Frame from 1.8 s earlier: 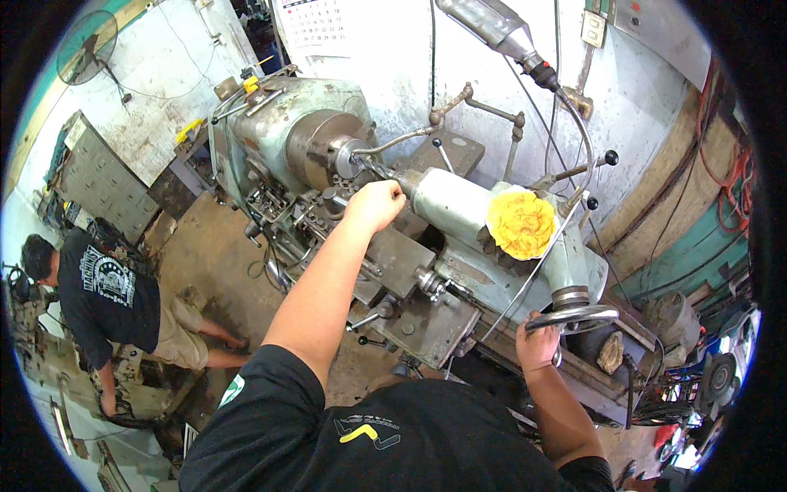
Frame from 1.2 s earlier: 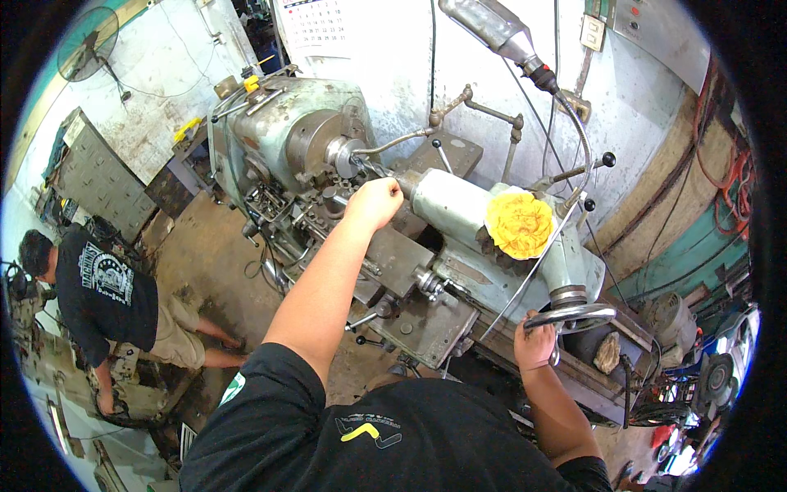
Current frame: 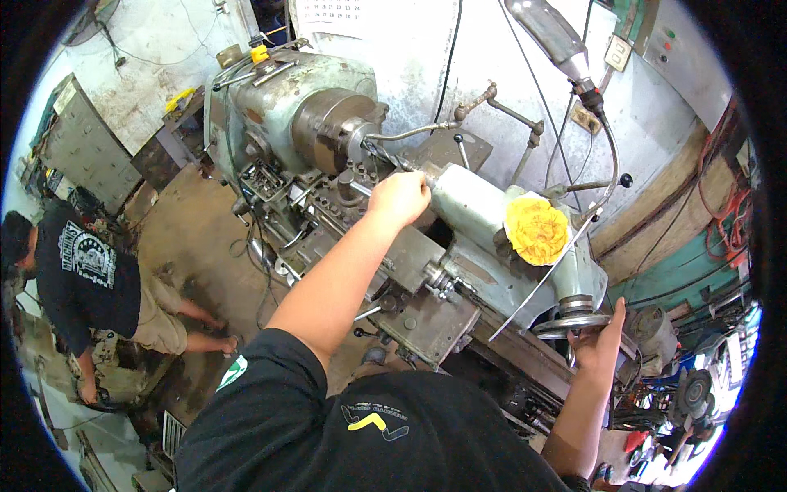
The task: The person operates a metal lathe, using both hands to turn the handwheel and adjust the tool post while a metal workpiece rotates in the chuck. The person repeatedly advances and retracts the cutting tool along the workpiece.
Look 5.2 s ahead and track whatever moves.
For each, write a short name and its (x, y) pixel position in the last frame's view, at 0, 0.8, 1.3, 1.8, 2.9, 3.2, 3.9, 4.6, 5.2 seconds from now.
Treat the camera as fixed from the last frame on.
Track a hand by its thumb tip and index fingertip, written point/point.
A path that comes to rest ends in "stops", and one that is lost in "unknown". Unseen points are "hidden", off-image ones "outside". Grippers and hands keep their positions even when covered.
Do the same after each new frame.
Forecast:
left hand: (428, 189)/(419, 188) (444, 201)/(435, 203) stops
right hand: (618, 302)/(597, 304) (600, 312)/(599, 311) (595, 317)/(602, 315) (588, 319)/(602, 317) (627, 311)/(619, 318) (622, 312)/(617, 319) (588, 316)/(603, 322) (575, 319)/(590, 329) (545, 331)/(562, 329)

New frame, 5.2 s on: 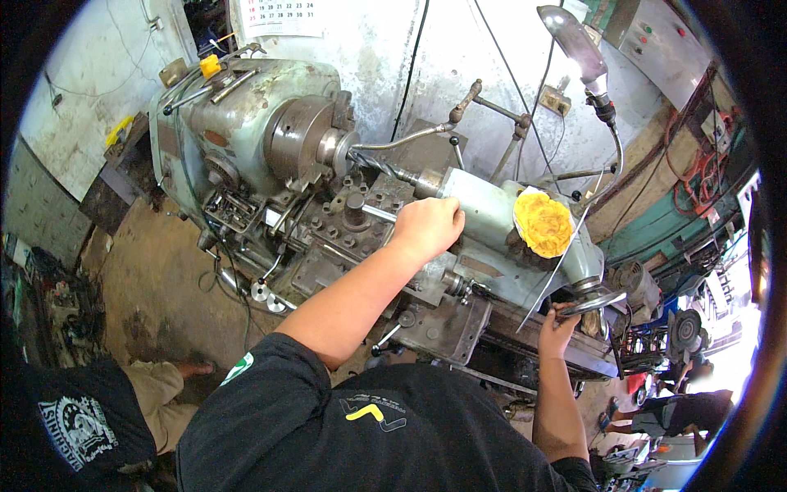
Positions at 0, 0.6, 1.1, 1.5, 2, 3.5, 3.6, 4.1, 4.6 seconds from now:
right hand: (553, 310)/(567, 305) (628, 281)/(620, 283) (611, 283)/(610, 291) (590, 292)/(594, 292) (589, 292)/(595, 292) (561, 303)/(575, 299) (556, 305)/(572, 300) (542, 314)/(550, 307) (590, 298)/(592, 296)

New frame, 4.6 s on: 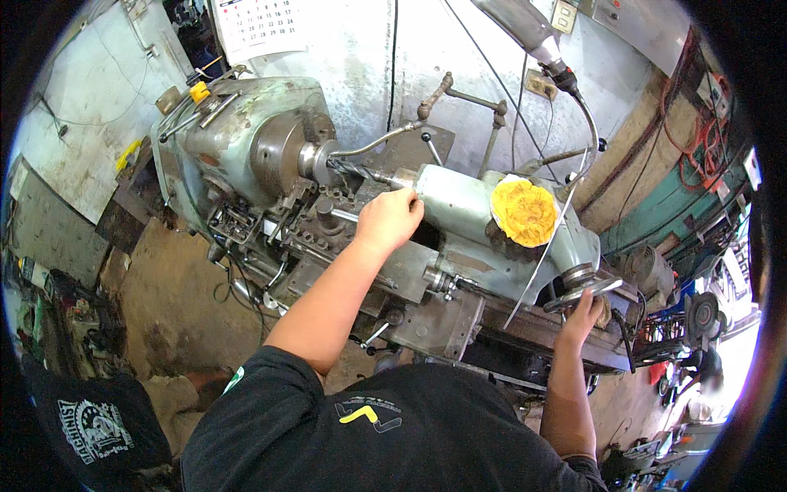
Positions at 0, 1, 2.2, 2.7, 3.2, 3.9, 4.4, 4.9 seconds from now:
chrome tailstock handwheel: (584, 294) (581, 287) (573, 287) (569, 287) (571, 287) (578, 290) stops
left hand: (420, 204)/(411, 204) (408, 199)/(398, 198) (400, 194)/(390, 191) (391, 191)/(382, 189) (396, 193)/(387, 189) (401, 193)/(392, 191) stops
right hand: (586, 287)/(590, 286) (562, 279)/(578, 278) (532, 291)/(565, 281) (531, 311)/(554, 291) (612, 256)/(603, 256) (597, 258)/(594, 269) stops

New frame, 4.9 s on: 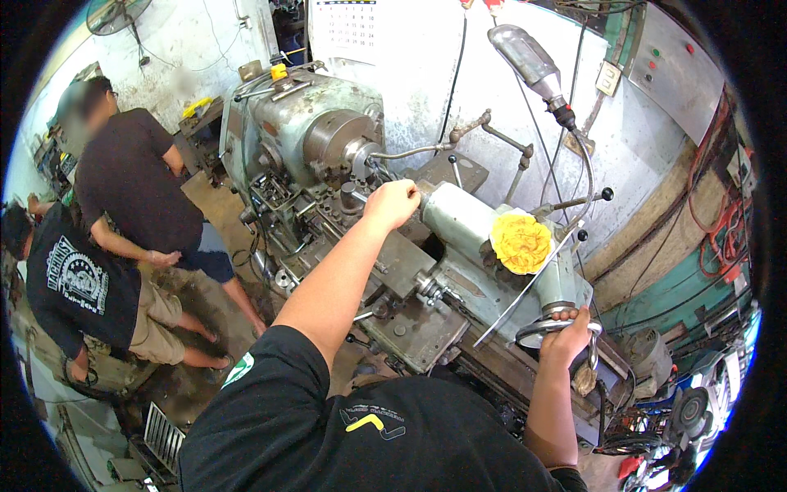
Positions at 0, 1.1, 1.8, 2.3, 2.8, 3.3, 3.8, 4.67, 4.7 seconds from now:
right hand: (584, 305)/(578, 311) (546, 309)/(562, 308) (533, 312)/(550, 309) (526, 317)/(542, 313) (523, 318)/(539, 313) (513, 325)/(524, 321) (520, 345)/(526, 334) (560, 314)/(565, 314) (557, 315)/(564, 315)

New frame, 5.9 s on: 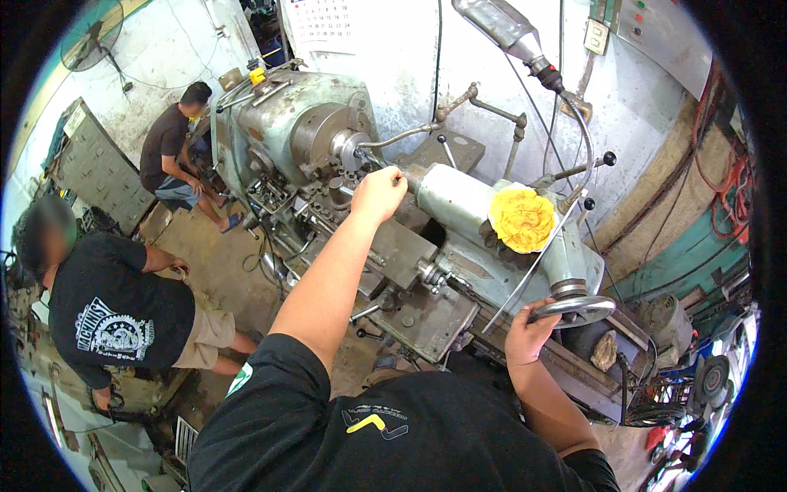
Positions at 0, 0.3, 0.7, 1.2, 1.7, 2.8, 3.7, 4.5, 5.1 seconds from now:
chrome tailstock handwheel: (572, 311) (571, 312) (569, 312) (570, 311) (572, 309) (578, 309) (583, 317) (584, 322) (588, 321)
left hand: (404, 181)/(397, 179) (404, 181)/(398, 179) (405, 181)/(400, 179) (407, 180)/(401, 179) (411, 179)/(405, 179) (596, 315)/(590, 299) (592, 321)/(591, 303) (570, 337)/(577, 314) (567, 335)/(573, 314)
right hand: (525, 308)/(544, 298) (522, 310)/(538, 301) (519, 314)/(536, 302) (521, 313)/(535, 306) (529, 324)/(538, 318) (608, 325)/(581, 318) (621, 302)/(583, 318) (626, 300)/(606, 317) (632, 299)/(612, 315)

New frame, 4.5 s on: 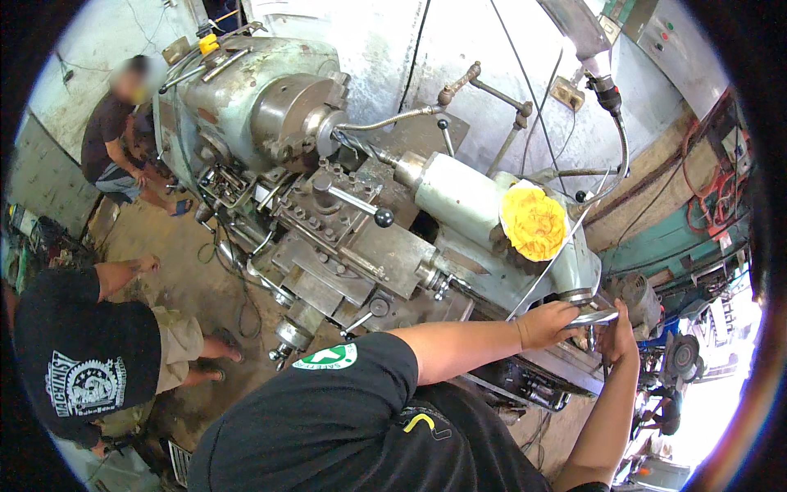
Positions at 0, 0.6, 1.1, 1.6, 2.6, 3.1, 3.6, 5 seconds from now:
chrome tailstock handwheel: (580, 319) (584, 317) (576, 309) stops
left hand: (572, 336)/(577, 314) (568, 334)/(573, 314) (552, 323)/(549, 308) (550, 317)/(538, 292) (590, 307)/(570, 297) (580, 308)/(566, 297) (605, 294)/(582, 298) (561, 295)/(553, 304)
right hand: (618, 298)/(597, 310) (623, 296)/(601, 307) (619, 291)/(591, 304) (602, 285)/(586, 291) (592, 295)/(579, 290) (590, 300)/(586, 290) (590, 298)/(586, 283) (573, 313)/(585, 293)

